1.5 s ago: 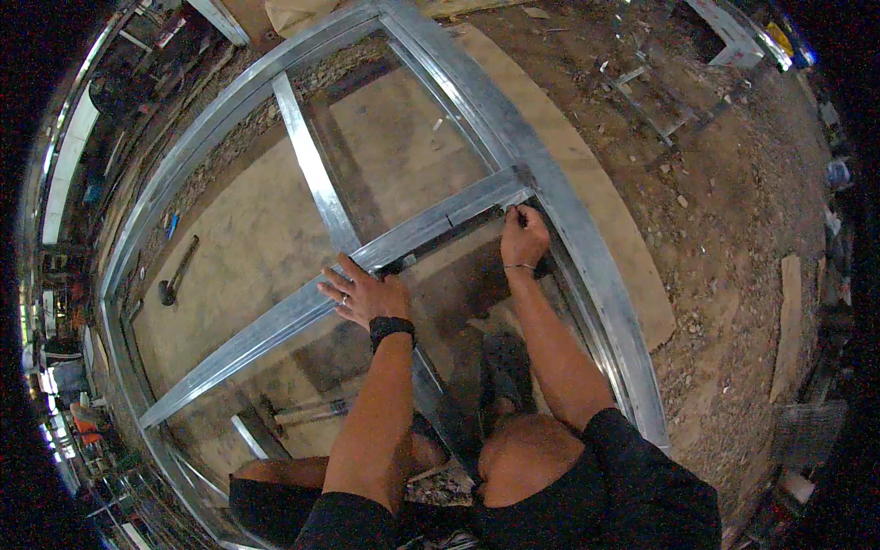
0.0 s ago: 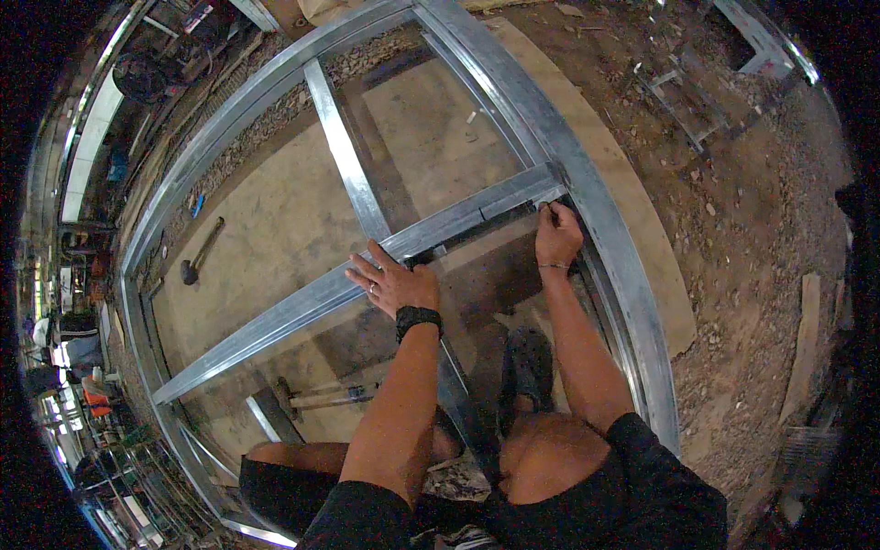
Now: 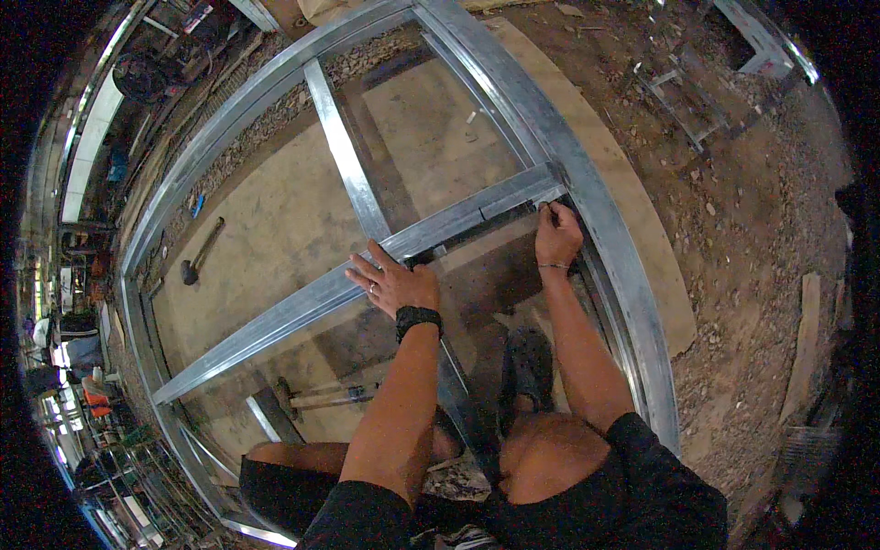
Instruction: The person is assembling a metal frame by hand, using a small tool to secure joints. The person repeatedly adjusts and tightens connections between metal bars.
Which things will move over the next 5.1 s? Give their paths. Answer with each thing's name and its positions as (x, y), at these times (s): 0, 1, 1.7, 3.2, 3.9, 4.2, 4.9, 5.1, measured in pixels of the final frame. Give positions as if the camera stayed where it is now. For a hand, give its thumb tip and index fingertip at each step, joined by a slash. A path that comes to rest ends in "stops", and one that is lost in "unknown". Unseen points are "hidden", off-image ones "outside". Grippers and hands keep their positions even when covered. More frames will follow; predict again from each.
small dark tape measure: (419, 261) (419, 257) (421, 256) (414, 264) (408, 268) stops
small metal tool: (550, 213) (548, 210) (548, 209) (447, 257) (465, 257) (455, 250) stops
left hand: (412, 271)/(368, 243) (411, 268)/(367, 238) (415, 264)/(367, 241) (417, 274)/(392, 240) (416, 271)/(410, 257) stops
right hand: (543, 206)/(551, 203) (540, 204)/(549, 200) (540, 202)/(549, 200) (434, 264)/(437, 259) (455, 258)/(455, 260) (442, 255)/(444, 253) (447, 252)/(449, 250) (447, 251)/(449, 247)

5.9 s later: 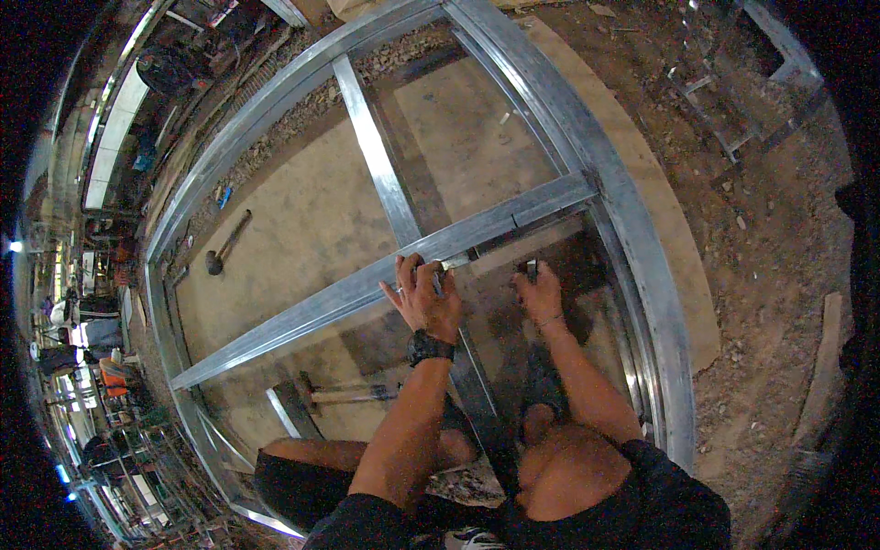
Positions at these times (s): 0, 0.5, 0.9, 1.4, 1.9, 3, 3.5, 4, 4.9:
small metal tool: (531, 268) (572, 259) (593, 209) (574, 227) (573, 218) (580, 216) (576, 217) (577, 215) (491, 251)
right hand: (515, 274)/(523, 268) (562, 269)/(569, 262) (584, 218)/(587, 211) (578, 239)/(578, 228) (583, 213)/(581, 218) (591, 207)/(586, 210) (591, 207)/(583, 219) (591, 208)/(584, 216) (501, 248)/(498, 250)

